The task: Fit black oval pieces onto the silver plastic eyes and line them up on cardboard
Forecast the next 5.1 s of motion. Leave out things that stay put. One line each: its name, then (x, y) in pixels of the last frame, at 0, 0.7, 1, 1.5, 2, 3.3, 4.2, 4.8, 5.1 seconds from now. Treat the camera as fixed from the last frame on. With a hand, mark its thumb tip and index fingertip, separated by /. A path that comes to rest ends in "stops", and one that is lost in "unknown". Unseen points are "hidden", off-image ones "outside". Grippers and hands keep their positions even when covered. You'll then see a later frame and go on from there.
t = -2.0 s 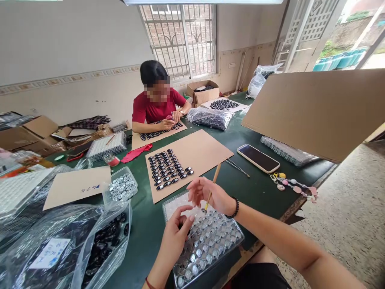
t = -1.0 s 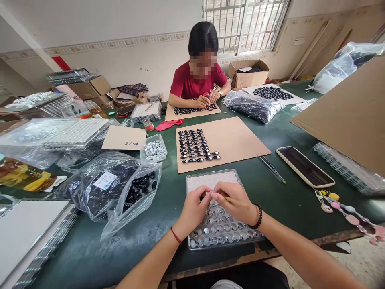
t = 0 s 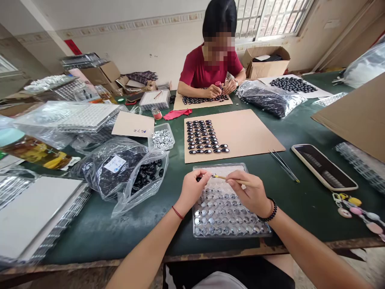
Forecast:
wooden pick-up stick: (235, 181) (240, 180) (247, 177) (249, 166) (258, 165) (241, 185) (238, 189) (230, 171) (228, 171)
black oval piece: (199, 178) (197, 179) (199, 185) (198, 181) hidden (211, 180) (210, 180) (214, 183) (214, 183)
silver plastic eye: (214, 176) (215, 177) (214, 178) (220, 171) (226, 168) (216, 178) (214, 179) hidden hidden
left hand: (210, 173)/(210, 179) (207, 173)/(208, 178) (213, 178)/(214, 173) (207, 171)/(208, 170) (216, 175)/(212, 180) (219, 185)/(218, 177) (218, 182)/(218, 178) (222, 186)/(223, 182) (222, 186)/(222, 180)
right hand: (229, 182)/(227, 183) (232, 180)/(229, 179) (240, 177)/(235, 176) (250, 165)/(243, 168) (255, 164)/(247, 167) (232, 185)/(226, 187) (229, 186)/(226, 188) (220, 180)/(221, 179) (219, 182)/(217, 177)

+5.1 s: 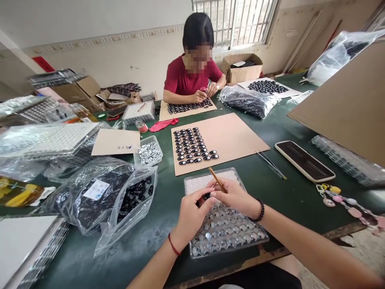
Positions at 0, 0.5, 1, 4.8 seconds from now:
black oval piece: (206, 196) (208, 193) (209, 191) (212, 150)
left hand: (214, 197)/(214, 191) (208, 194)/(212, 189) (206, 197)/(208, 195) (190, 183)/(191, 177)

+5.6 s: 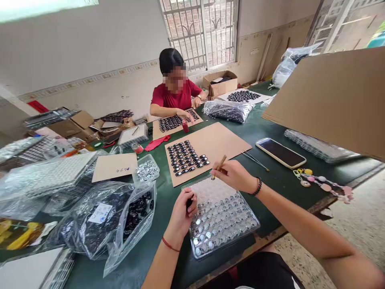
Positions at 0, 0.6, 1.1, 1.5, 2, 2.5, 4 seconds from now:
wooden pick-up stick: (220, 166) (218, 182) (220, 185) (224, 178) (231, 171) (255, 162) (215, 172)
black oval piece: (189, 203) (189, 202) (190, 201) (188, 203) hidden hidden (187, 195)
silver plastic eye: (213, 177) (205, 190) (200, 193) (201, 188) (208, 183) (233, 143) (195, 179)
left hand: (193, 191)/(191, 196) (203, 199)/(205, 188) (197, 194)/(199, 202) (196, 192)/(197, 186) (171, 181)/(175, 178) (164, 177)/(167, 176) (195, 189)/(198, 190)
right hand: (213, 172)/(217, 178) (208, 185)/(210, 191) (207, 189)/(207, 194) (212, 180)/(212, 185) (222, 172)/(219, 177) (244, 170)/(231, 157) (210, 174)/(207, 177)

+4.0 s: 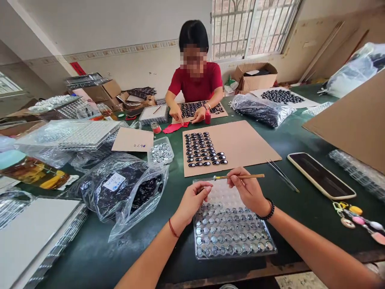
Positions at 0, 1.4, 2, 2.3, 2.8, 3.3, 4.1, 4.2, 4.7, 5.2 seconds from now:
wooden pick-up stick: (241, 177) (234, 197) (233, 182) (226, 178) (224, 179) (224, 182) (226, 176) (231, 161) (220, 143) (252, 155)
black oval piece: (200, 190) (210, 195) (213, 197) (211, 195) (213, 195) (210, 191) (218, 184) (223, 168) hidden hidden
silver plastic eye: (215, 177) (214, 194) (215, 197) hidden hidden hidden hidden hidden hidden hidden
black oval piece: hidden hidden hidden hidden hidden hidden (200, 201) (198, 197) (203, 210) (209, 201)
left hand: (212, 188)/(212, 189) (219, 197)/(218, 191) (219, 197)/(222, 194) (217, 194)/(219, 193) (219, 196)/(221, 189) (215, 193)/(218, 191) (209, 187)/(211, 183) (206, 189)/(207, 182) (213, 205)/(212, 192) (216, 204)/(216, 191)
right hand: (233, 178)/(229, 179) (225, 196)/(221, 198) (228, 173)/(230, 187) (218, 185)/(220, 187) (216, 193)/(216, 186) (215, 194)/(214, 187) (222, 183)/(219, 182) (226, 169)/(223, 168) (218, 147)/(221, 149) (245, 156)/(241, 161)

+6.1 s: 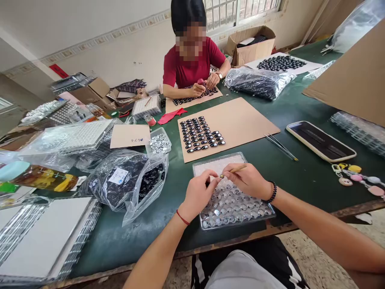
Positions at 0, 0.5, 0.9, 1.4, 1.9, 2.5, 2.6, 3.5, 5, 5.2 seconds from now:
wooden pick-up stick: (235, 170) (240, 168) (246, 166) (253, 159) (243, 170) (241, 179) (240, 178) (229, 158) (229, 162) (230, 163)
black oval piece: (208, 181) (204, 179) (205, 182) (210, 181) (215, 180) (215, 179) (214, 178) (214, 177) (215, 172) (217, 172)
left hand: (219, 179)/(218, 181) (214, 175)/(216, 181) (218, 178)/(220, 174) (178, 155)/(183, 161) (225, 185)/(221, 180) (223, 183)/(221, 176) (223, 183)/(221, 176) (223, 180)/(222, 175) (215, 178)/(213, 170) (214, 178)/(216, 175)
right hand: (225, 172)/(224, 178) (228, 171)/(226, 175) (233, 166)/(231, 171) (243, 158)/(237, 163) (233, 172)/(228, 176) (226, 181)/(224, 184) (226, 181)/(224, 184) (227, 161)/(229, 172) (221, 171)/(220, 171) (220, 171)/(219, 171)

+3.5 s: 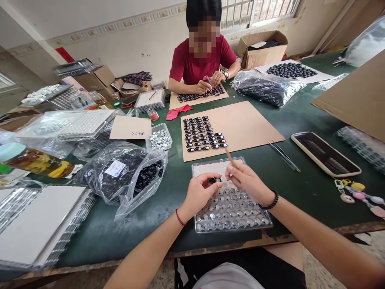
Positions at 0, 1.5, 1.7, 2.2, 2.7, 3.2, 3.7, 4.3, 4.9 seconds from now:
wooden pick-up stick: (232, 162) (230, 166) (231, 166) (230, 169) (230, 168) (225, 171) (230, 139) (217, 126) (246, 130)
black oval piece: (214, 180) (215, 175) (217, 174) (215, 175) (216, 174) (215, 178) (221, 149) hidden hidden
black oval piece: hidden hidden hidden hidden hidden hidden hidden (160, 170) (148, 168)
left hand: (222, 184)/(221, 178) (214, 180)/(213, 173) (214, 181)/(215, 178) (215, 180)/(215, 180) (212, 176)/(211, 179) (212, 179)/(211, 182) (173, 168)/(174, 170) (164, 171)/(161, 169) (155, 164)/(156, 162)
right hand: (228, 165)/(230, 176) (221, 174)/(220, 174) (221, 174)/(219, 174) (220, 177)/(218, 176) (221, 175)/(220, 175) (219, 179)/(216, 178) (225, 147)/(224, 148) (217, 128)/(217, 132) (241, 135)/(236, 139)

